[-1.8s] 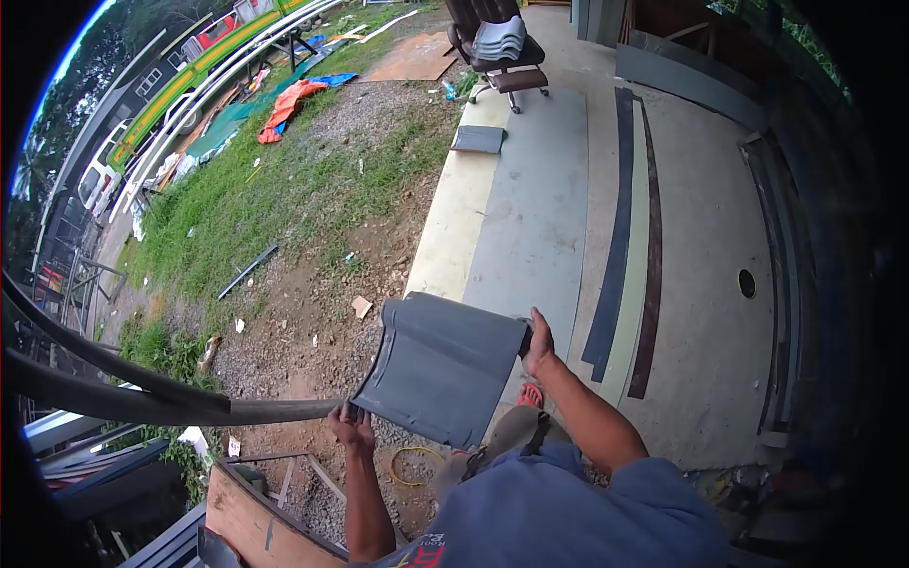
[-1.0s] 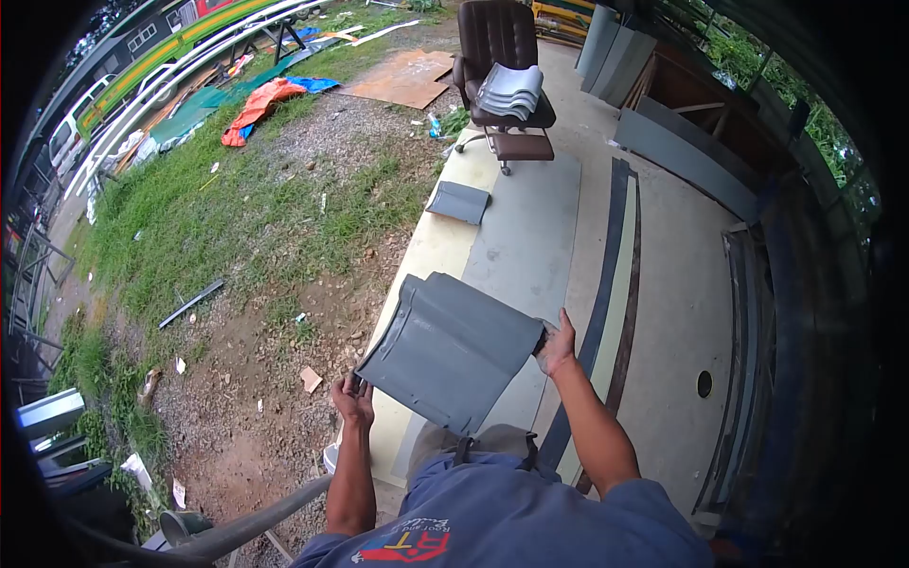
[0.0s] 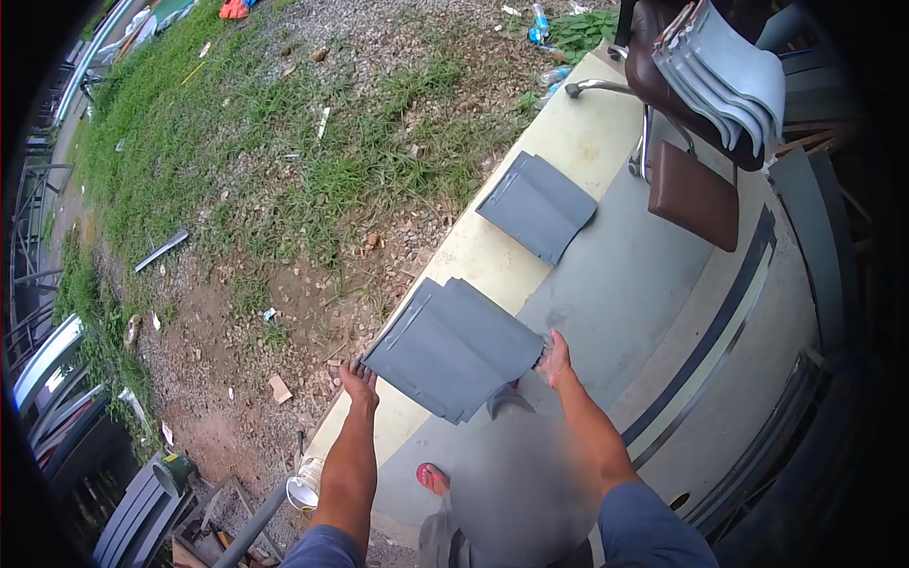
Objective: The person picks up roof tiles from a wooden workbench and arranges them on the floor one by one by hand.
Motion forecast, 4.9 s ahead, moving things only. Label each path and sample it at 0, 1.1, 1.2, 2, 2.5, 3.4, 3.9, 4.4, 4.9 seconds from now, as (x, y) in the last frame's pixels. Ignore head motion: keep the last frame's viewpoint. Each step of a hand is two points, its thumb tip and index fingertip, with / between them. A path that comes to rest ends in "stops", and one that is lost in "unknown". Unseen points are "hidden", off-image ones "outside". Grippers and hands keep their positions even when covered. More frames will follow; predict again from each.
gray curved roof tile: (454, 349) (477, 278) stops
left hand: (343, 360)/(359, 355) (402, 297)/(402, 305) (404, 314)/(403, 322) outside outside outside outside outside outside
right hand: (556, 328)/(536, 334) (571, 315)/(565, 326) (572, 345)/(573, 354) (571, 497)/(574, 493) unknown

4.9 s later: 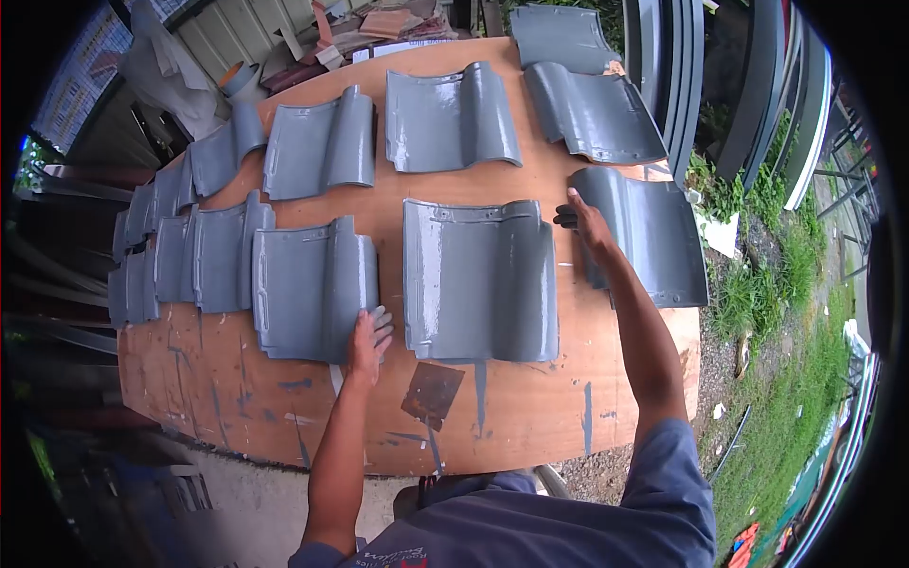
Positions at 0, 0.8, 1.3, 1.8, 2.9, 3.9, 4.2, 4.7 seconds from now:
gray curved roof tile: (480, 281) (473, 306) (436, 493) outside outside outside outside outside
left hand: (361, 314)/(381, 313) (373, 361)/(416, 368) (302, 495)/(347, 481) outside outside outside outside outside
right hand: (573, 190)/(561, 211) (565, 203)/(548, 229) (553, 508)/(557, 464) outside outside outside outside outside

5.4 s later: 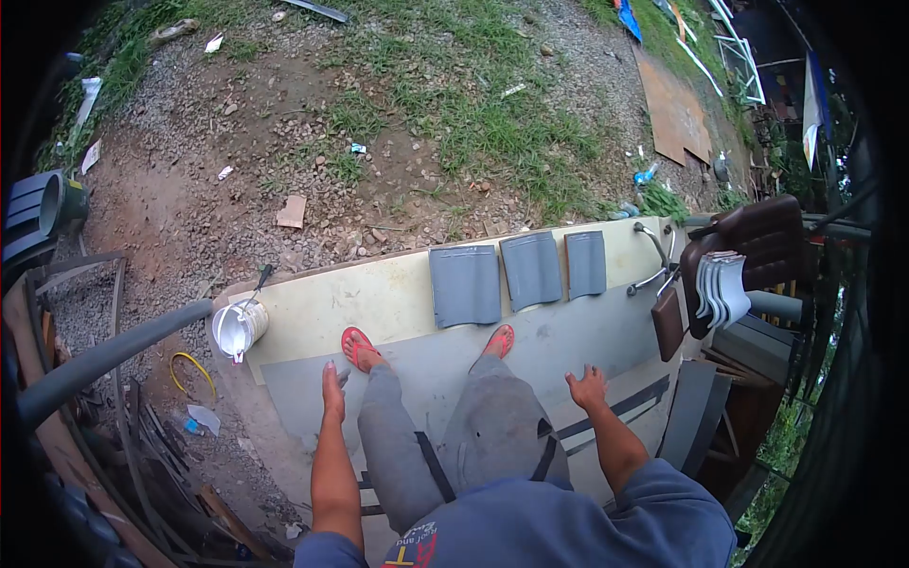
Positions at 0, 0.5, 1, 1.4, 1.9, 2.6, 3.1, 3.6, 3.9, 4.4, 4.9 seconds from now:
gray curved roof tile: (91, 515) (91, 515) (91, 515) (91, 515) (91, 515) (91, 515) (91, 513) hidden outside outside outside
left hand: (331, 366)/(333, 362) (279, 533)/(289, 526) (303, 552)/(313, 544) outside outside (123, 560)/(125, 551) (125, 549)/(127, 545) outside outside outside outside
right hand: (568, 375)/(589, 365) (427, 392)/(444, 370) (192, 405)/(206, 390) (135, 445)/(149, 442) unknown

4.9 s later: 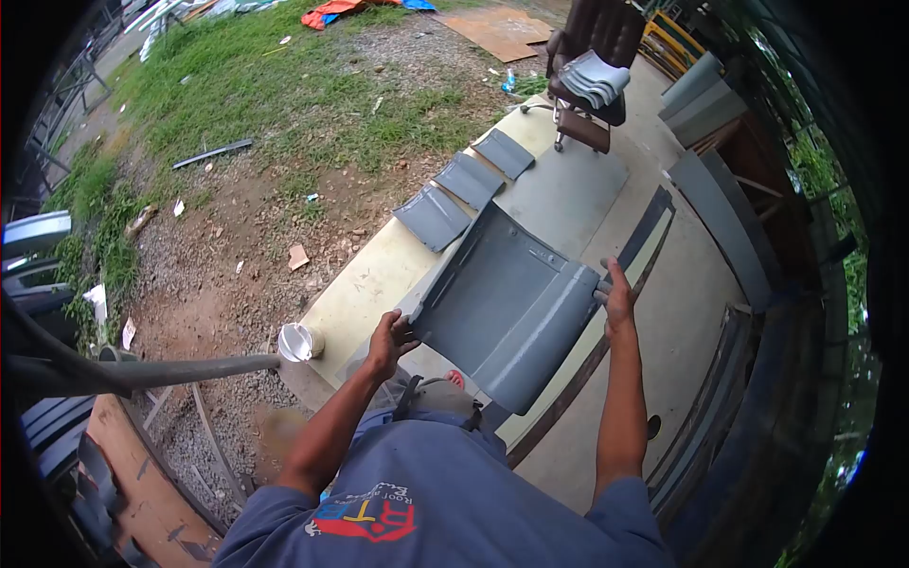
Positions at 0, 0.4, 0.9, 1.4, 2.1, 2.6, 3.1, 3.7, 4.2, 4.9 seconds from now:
gray curved roof tile: (504, 305) (407, 243) (382, 263) (386, 268) stops
left hand: (393, 311)/(416, 317) (342, 295)/(365, 296) (366, 309)/(380, 309) (377, 304)/(388, 310) (371, 354)/(374, 361) (372, 383)/(371, 388) (370, 558)/(370, 552) outside outside (117, 513)/(116, 497)
right hand: (613, 260)/(602, 259) (426, 159)/(432, 170) (362, 207)/(377, 212) (365, 225)/(377, 226) (479, 222)/(485, 222) (530, 250)/(528, 250) (384, 325)/(390, 326) outside (150, 518)/(167, 519) (72, 429)/(81, 432)

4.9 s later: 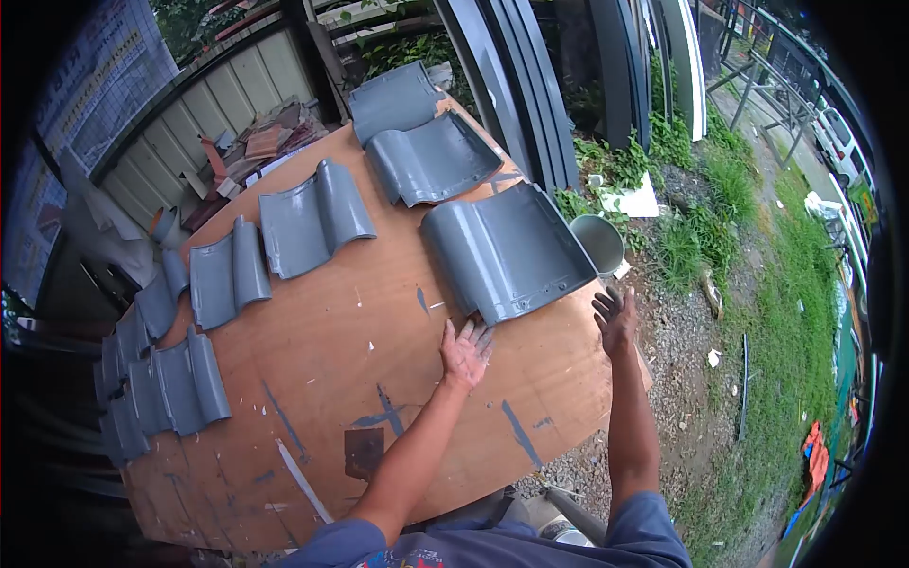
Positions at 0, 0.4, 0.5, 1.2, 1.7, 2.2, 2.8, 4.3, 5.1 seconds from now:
gray curved roof tile: (508, 253) (504, 275) (500, 299) (492, 346) (477, 404) (439, 488) (441, 546) outside outside
left hand: (446, 321)/(476, 319) (425, 330)/(462, 321) (413, 352)/(450, 345) (402, 393)/(439, 386) (361, 428)/(405, 424) (316, 477)/(365, 484) (344, 542)/(382, 541) outside outside
right hand: (632, 291)/(606, 289) (617, 299)/(584, 301) (618, 324)/(581, 327) (588, 321)/(547, 334) (583, 422)/(538, 414) (524, 532)/(476, 513) outside unknown

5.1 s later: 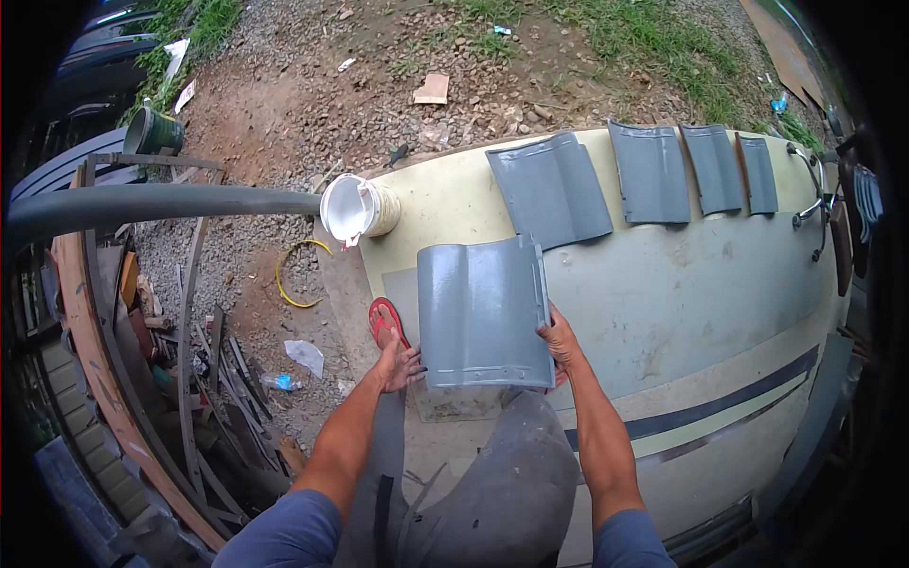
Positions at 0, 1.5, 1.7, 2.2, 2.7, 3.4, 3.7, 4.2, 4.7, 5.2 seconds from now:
gray curved roof tile: (483, 312) (452, 262) (452, 262) (452, 262) (452, 262) hidden hidden hidden hidden hidden
gray curved roof tile: (148, 485) (148, 485) (148, 485) (148, 485) (148, 485) (148, 485) (148, 485) (148, 485) (153, 485) (165, 496)
left hand: (391, 327)/(428, 346) (261, 381)/(284, 386) (248, 424)/(257, 419) outside/(329, 567) outside/(347, 567) outside outside/(195, 558) (162, 530)/(169, 520) (173, 537)/(174, 523) (160, 528)/(161, 514)
right hand: (540, 327)/(538, 296) (576, 530)/(604, 523) outside (720, 445)/(721, 407) (372, 531)/(392, 517) (123, 524)/(140, 524) (122, 498)/(138, 500) (125, 478)/(140, 483) (123, 478)/(139, 478) (145, 508)/(156, 503)

